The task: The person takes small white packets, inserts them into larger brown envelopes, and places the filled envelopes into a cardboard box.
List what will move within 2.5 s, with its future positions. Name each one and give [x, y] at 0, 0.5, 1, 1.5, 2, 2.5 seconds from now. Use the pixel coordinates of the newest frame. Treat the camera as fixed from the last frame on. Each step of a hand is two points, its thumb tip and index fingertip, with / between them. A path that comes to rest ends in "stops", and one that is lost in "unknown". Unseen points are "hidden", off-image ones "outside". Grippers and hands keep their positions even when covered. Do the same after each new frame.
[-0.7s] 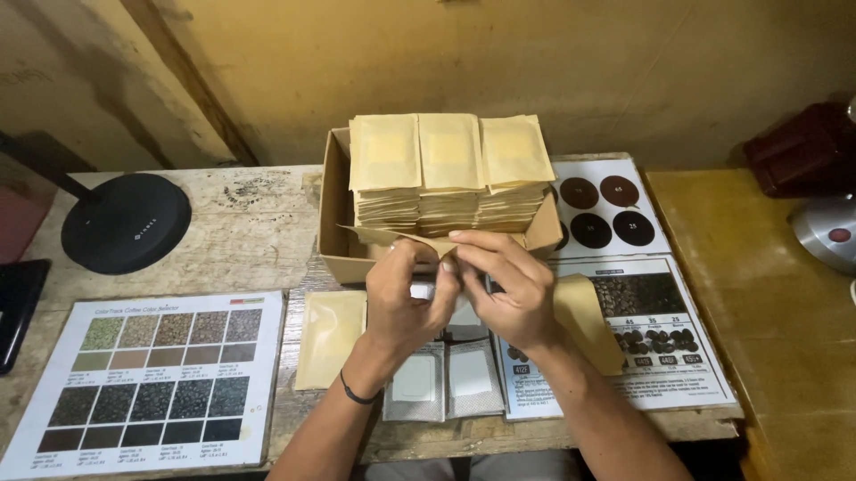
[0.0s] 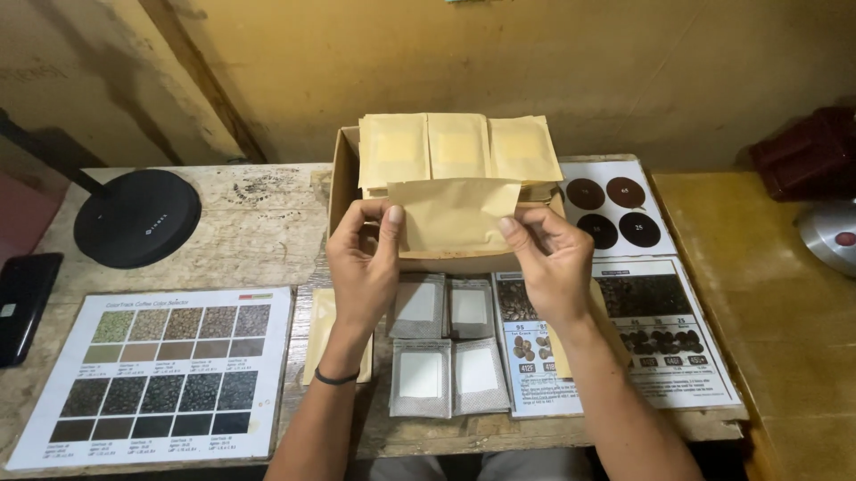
brown paper envelope: [452, 214] [459, 218] [474, 212] [458, 226] [467, 214] [483, 187]
left hand: [398, 209]/[401, 214] [403, 212]/[406, 218] [416, 218]/[419, 225] [392, 207]/[403, 212] [412, 217]/[415, 215] [376, 202]/[382, 218]
right hand: [503, 225]/[499, 226] [512, 220]/[511, 218] [533, 206]/[527, 207] [517, 221]/[513, 219] [529, 212]/[520, 202] [539, 213]/[535, 202]

